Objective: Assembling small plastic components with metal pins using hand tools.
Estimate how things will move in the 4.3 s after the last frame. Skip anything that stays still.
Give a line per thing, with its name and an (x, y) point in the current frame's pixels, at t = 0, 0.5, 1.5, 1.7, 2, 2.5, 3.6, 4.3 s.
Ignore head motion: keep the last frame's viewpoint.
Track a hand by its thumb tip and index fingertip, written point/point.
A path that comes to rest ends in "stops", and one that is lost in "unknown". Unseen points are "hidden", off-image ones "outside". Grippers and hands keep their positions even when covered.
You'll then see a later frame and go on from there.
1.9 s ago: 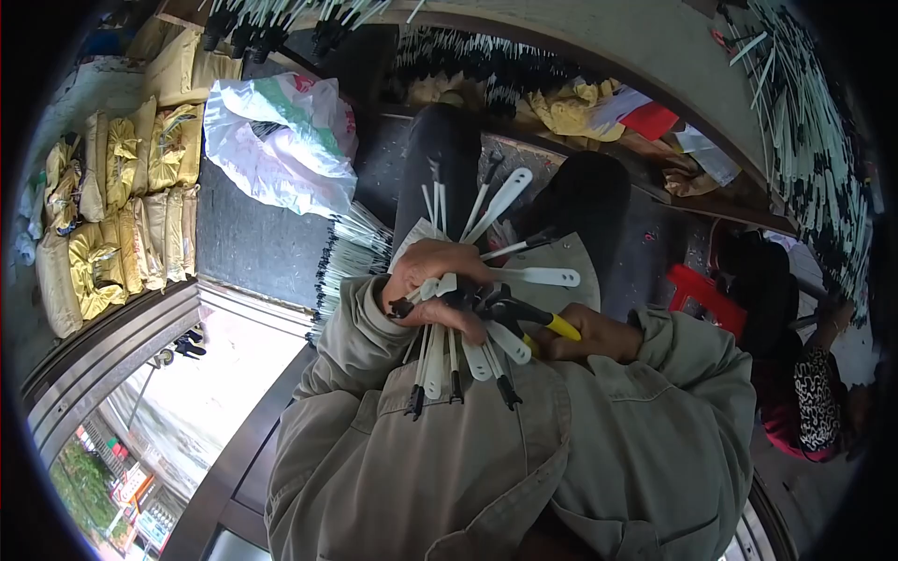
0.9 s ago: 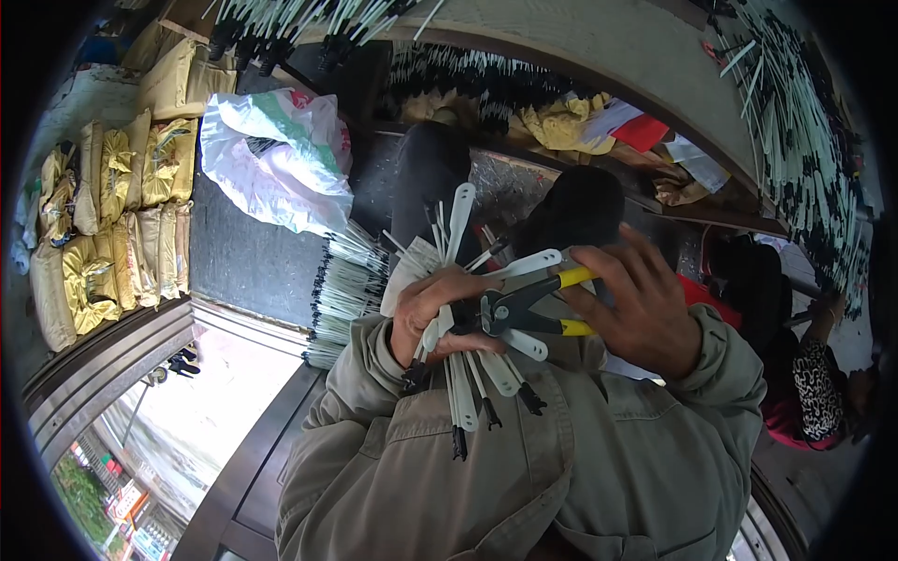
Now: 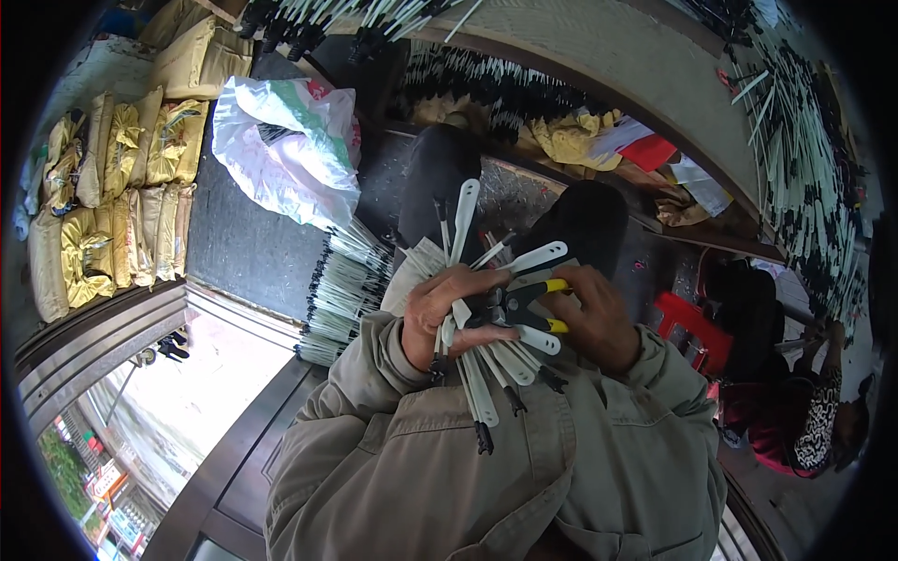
yellow-handled pliers: (525, 307) (534, 285) (560, 295) (554, 284) (679, 85) (682, 62) (712, 89) (712, 89)
assembled white umbrella rib frame with black hub: (477, 309) (475, 298) (481, 299) (474, 279) (290, 182) hidden hidden hidden
bunch of white ribs with black tips: hidden hidden hidden hidden hidden hidden (777, 94) (742, 42)
left hand: (515, 341)/(499, 277) (514, 324)/(502, 261) (505, 344)/(504, 284) (499, 325)/(497, 255) (277, 215)/(286, 176) unknown
right hand: (556, 314)/(547, 296) (553, 294)/(563, 279) (586, 324)/(574, 291) (581, 319)/(573, 281) (673, 117)/(696, 104) (669, 94)/(692, 86) (781, 88)/(771, 110) (750, 123)/(727, 111)

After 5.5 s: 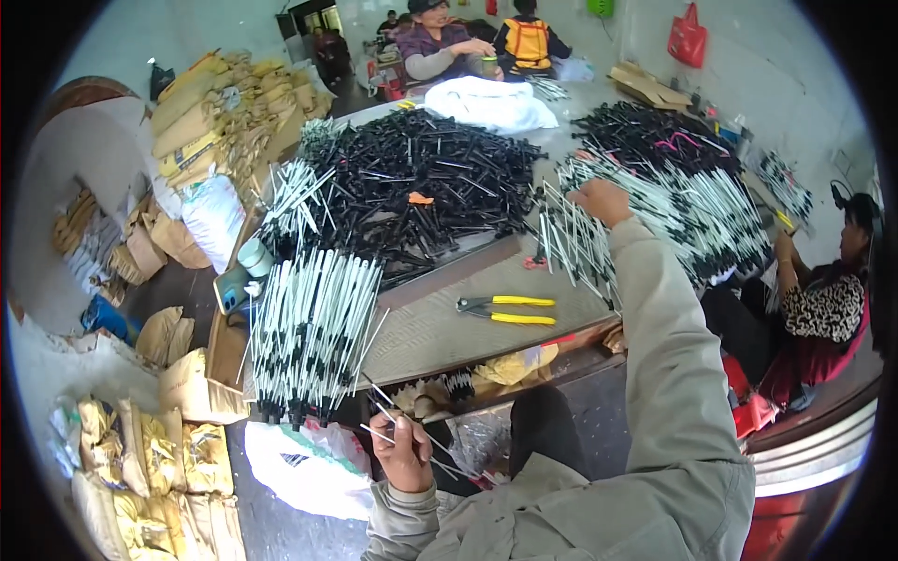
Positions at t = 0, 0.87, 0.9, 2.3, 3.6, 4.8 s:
bunch of white ribs with black tips: (414, 438) (448, 440) (444, 439) (441, 426) (461, 440) (510, 404)
white folding rib with black joints: hidden hidden hidden hidden (518, 252) (587, 400)
left hand: (399, 419)/(397, 414) (453, 432)/(467, 426) (454, 433)/(468, 427) (410, 398)/(417, 398) (441, 416)/(464, 423) (499, 368)/(518, 361)
right hand: (571, 201)/(585, 198) (566, 183)/(571, 179) (562, 182)/(568, 179) (538, 267)/(539, 265) (527, 261)/(539, 256) (594, 400)/(579, 410)

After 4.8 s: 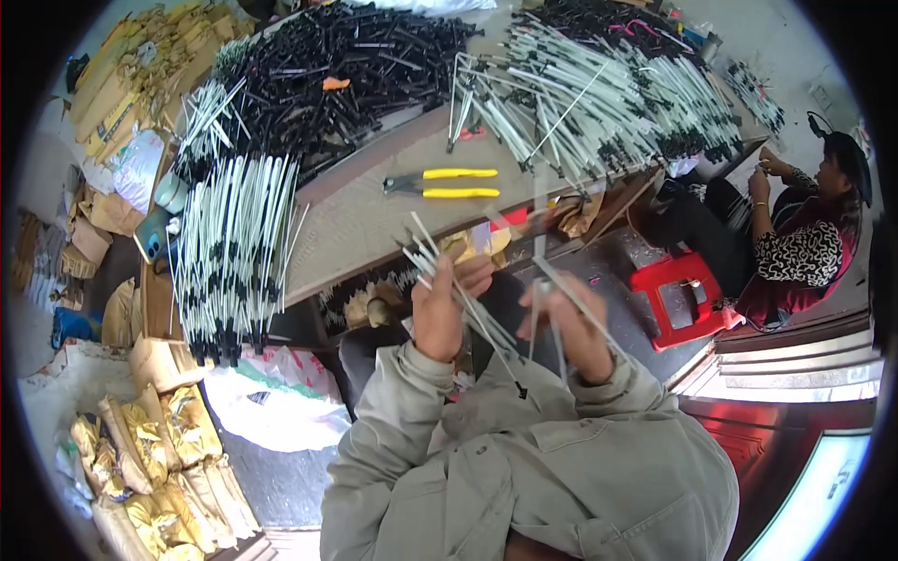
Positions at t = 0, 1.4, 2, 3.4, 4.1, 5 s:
bunch of white ribs with black tips: (460, 297) (434, 325) (389, 313) (453, 310) (365, 287) (373, 322)
white folding rib with black joints: hidden (607, 3) (429, 327) hidden hidden hidden
white folding rib with black joints: hidden hidden hidden (691, 218) (392, 276) hidden
left hand: (441, 256)/(465, 246) (428, 304)/(448, 292) (377, 289)/(383, 270) (433, 271)/(454, 260) (387, 271)/(388, 262) (350, 291)/(354, 279)
right hand: (559, 287)/(542, 300) (639, 21)/(633, 23) (436, 325)/(433, 308) (680, 244)/(677, 225) (460, 253)/(454, 254) (477, 204)/(487, 198)

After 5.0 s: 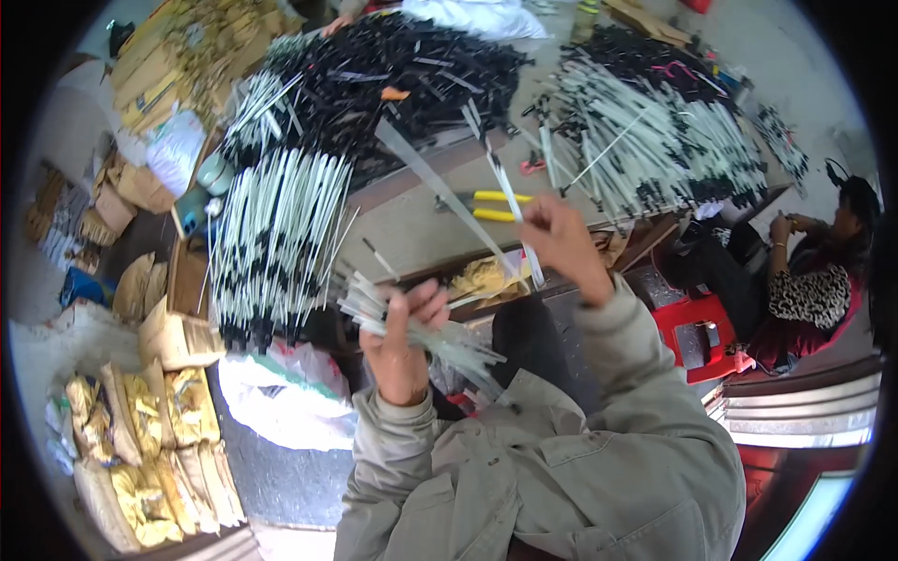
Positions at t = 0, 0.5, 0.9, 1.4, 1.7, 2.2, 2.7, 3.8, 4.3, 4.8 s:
bunch of white ribs with black tips: (414, 330) (403, 312) (427, 359) (448, 350) (474, 347) (480, 351) (486, 330) (433, 341) (448, 331) (481, 333)
white folding rib with black joints: (502, 189) (478, 330) hidden hidden hidden hidden hidden hidden hidden hidden
white folding rib with black joints: hidden hidden (544, 136) (531, 111) (530, 113) (547, 69) (706, 285) hidden hidden hidden
left hand: (396, 297)/(399, 286) (414, 296)/(421, 294) (360, 361)/(380, 334) (448, 327)/(471, 325) (485, 325)/(502, 324) (484, 326)/(499, 319) (479, 295)/(492, 287) (457, 350)/(467, 331) (477, 337)/(482, 316) (502, 357)/(509, 347)
right hand: (520, 229)/(530, 224) (504, 355)/(509, 351) (542, 174)/(547, 171) (561, 136)/(565, 142) (549, 127)/(545, 133) (552, 45)/(553, 48) (689, 289)/(678, 291) (603, 190)/(603, 179) (623, 211)/(616, 194) (491, 349)/(495, 329)

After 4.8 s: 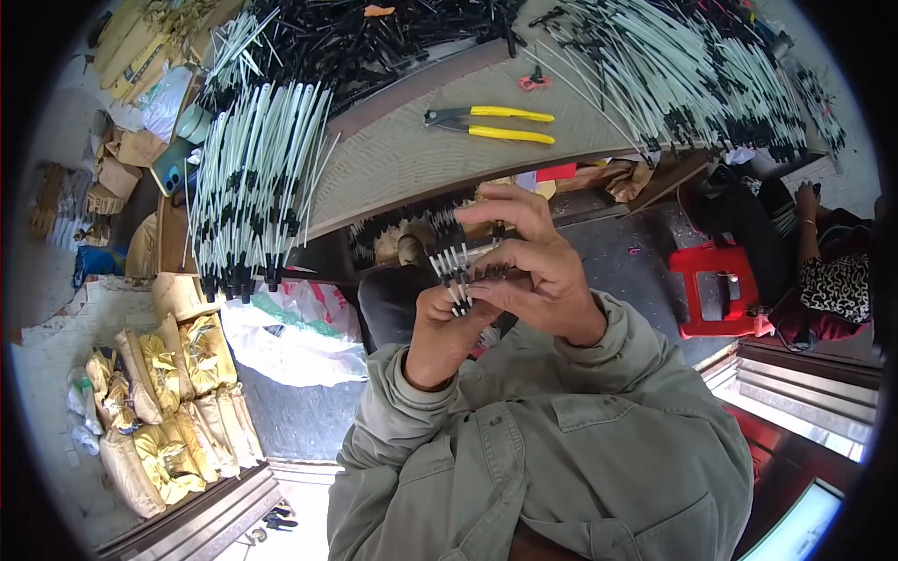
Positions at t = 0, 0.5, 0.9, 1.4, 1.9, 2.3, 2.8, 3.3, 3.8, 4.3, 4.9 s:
bunch of white ribs with black tips: (466, 275) (472, 296) (470, 338) (423, 383) (439, 280) (404, 191) (393, 178) (391, 175) stops
thin metal wire pin: hidden hidden hidden hidden hidden hidden hidden hidden (415, 165) (396, 157) (393, 164)
left hand: (494, 302)/(502, 291) (504, 326)/(506, 306) (505, 405)/(522, 374) (386, 403)/(435, 366) (438, 280)/(470, 277) (435, 237)/(448, 212) (420, 212)/(429, 193) (420, 208)/(430, 189) (409, 194)/(411, 195) (407, 193)/(408, 193) (385, 203)/(388, 184)
right hand: (476, 295)/(479, 272) (495, 320)/(492, 301) (476, 356)/(449, 341) (471, 353)/(431, 347) (488, 127)/(418, 151) (437, 69)/(431, 69) (442, 48)/(449, 48) (439, 44)/(445, 42) (447, 163)/(429, 151) (444, 158)/(415, 137) (436, 169)/(409, 150)

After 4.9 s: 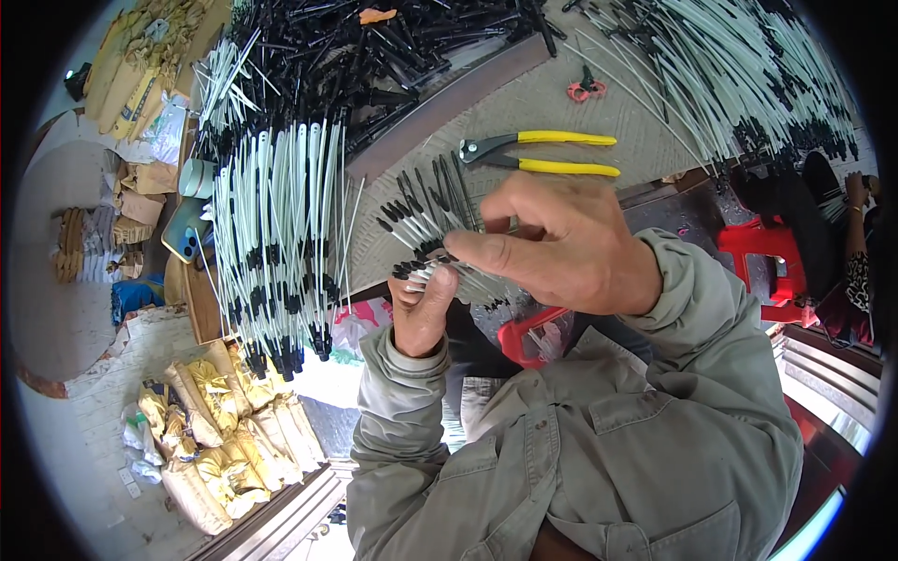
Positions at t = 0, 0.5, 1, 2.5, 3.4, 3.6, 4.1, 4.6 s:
bunch of white ribs with black tips: (432, 236) (434, 232) (430, 232) (426, 232) (428, 233) (427, 231) (425, 230) (421, 221)
left hand: (439, 276)/(438, 246) (452, 263)/(455, 260) (434, 286)/(437, 260) (410, 275)/(427, 249) (429, 283)/(432, 233) (438, 289)/(447, 232) (422, 296)/(442, 227) (490, 274)/(474, 247)
right hand: (499, 250)/(465, 241) (503, 253)/(475, 236) (495, 256)/(475, 244) (494, 263)/(461, 251) (487, 263)/(456, 252) (492, 267)/(457, 249) (490, 269)/(455, 253) (471, 277)/(434, 258)

